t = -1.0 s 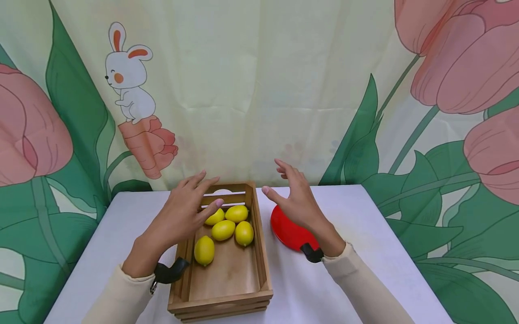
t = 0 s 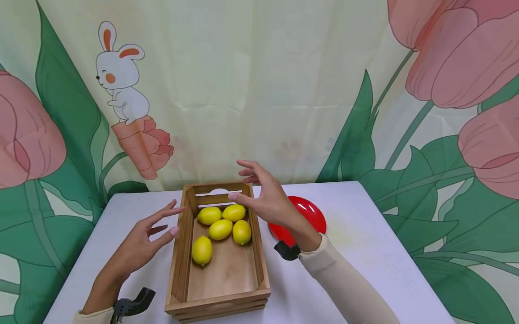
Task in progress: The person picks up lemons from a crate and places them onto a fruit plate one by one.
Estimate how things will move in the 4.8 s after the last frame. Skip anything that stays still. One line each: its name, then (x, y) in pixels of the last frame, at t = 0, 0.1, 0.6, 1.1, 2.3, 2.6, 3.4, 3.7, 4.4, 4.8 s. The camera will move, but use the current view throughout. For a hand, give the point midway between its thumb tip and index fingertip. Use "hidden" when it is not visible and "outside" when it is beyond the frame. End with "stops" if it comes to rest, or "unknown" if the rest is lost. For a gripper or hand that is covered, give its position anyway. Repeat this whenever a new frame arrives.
right hand: (235, 179) (232, 180) (210, 178) (192, 182) (196, 204) (203, 215) (211, 225) (215, 227) (217, 234) (217, 237)

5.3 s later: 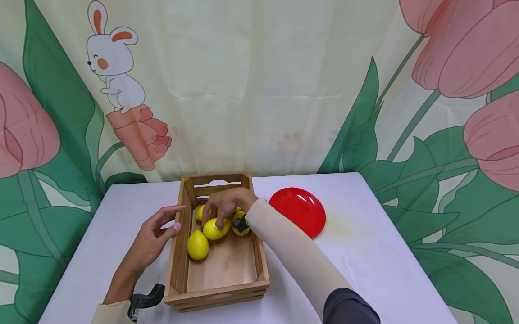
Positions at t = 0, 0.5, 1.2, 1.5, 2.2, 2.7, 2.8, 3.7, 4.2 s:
yellow lemon: (216, 229) (213, 229) (207, 233) (206, 234) (202, 234) (207, 230) (209, 229) (237, 215) (253, 210)
right hand: (213, 229) (209, 230) (204, 233) (203, 234) (200, 232) (206, 227) (209, 225) (238, 211) (255, 205)

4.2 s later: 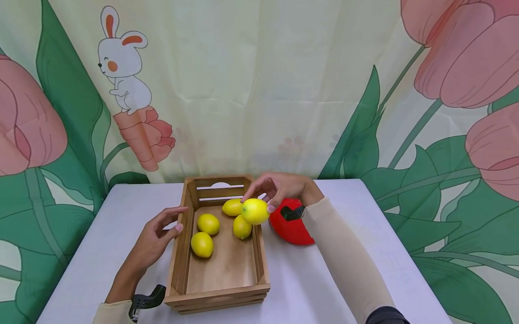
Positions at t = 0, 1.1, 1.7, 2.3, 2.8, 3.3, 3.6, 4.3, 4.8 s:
yellow lemon: (255, 212) (283, 201) (289, 198) (293, 197) (295, 197) stops
right hand: (257, 207) (287, 198) (293, 195) (297, 194) stops

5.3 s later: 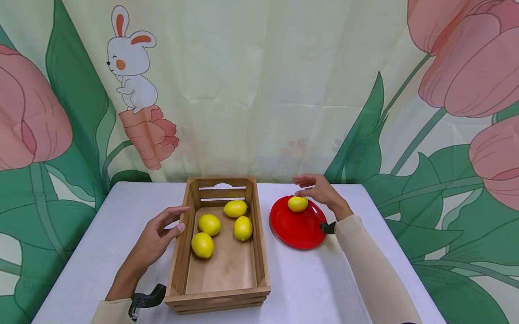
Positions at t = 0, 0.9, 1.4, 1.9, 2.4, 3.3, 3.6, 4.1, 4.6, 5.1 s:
right hand: (297, 187) (280, 176) (269, 174) (253, 171) (236, 170) (214, 166) (205, 169) (199, 177) (197, 195) (197, 205)

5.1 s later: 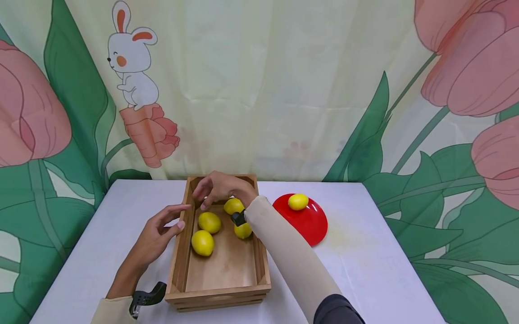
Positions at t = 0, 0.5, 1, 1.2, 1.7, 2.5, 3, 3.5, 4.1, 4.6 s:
yellow lemon: (209, 222) (209, 222) (209, 222) (212, 224) (211, 225) (214, 228) (212, 233) (210, 242) (204, 238) (199, 225)
right hand: (199, 205) (202, 213) (208, 219) (208, 220) (206, 225) (210, 228) (207, 232) (203, 241) (199, 232) (196, 218)

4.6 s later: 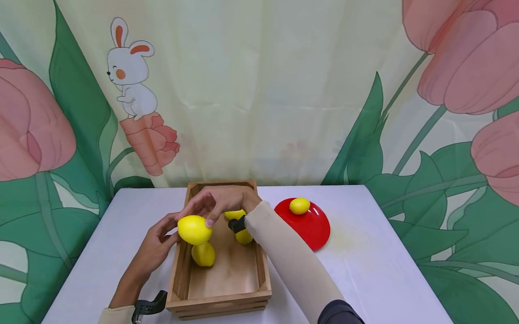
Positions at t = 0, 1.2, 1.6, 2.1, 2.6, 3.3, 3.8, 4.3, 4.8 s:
yellow lemon: (195, 229) (232, 205) (249, 206) (268, 205) (280, 202) (285, 209) (284, 215) stops
right hand: (193, 222) (232, 199) (250, 199) (269, 199) (283, 197) (286, 206) (284, 212) stops

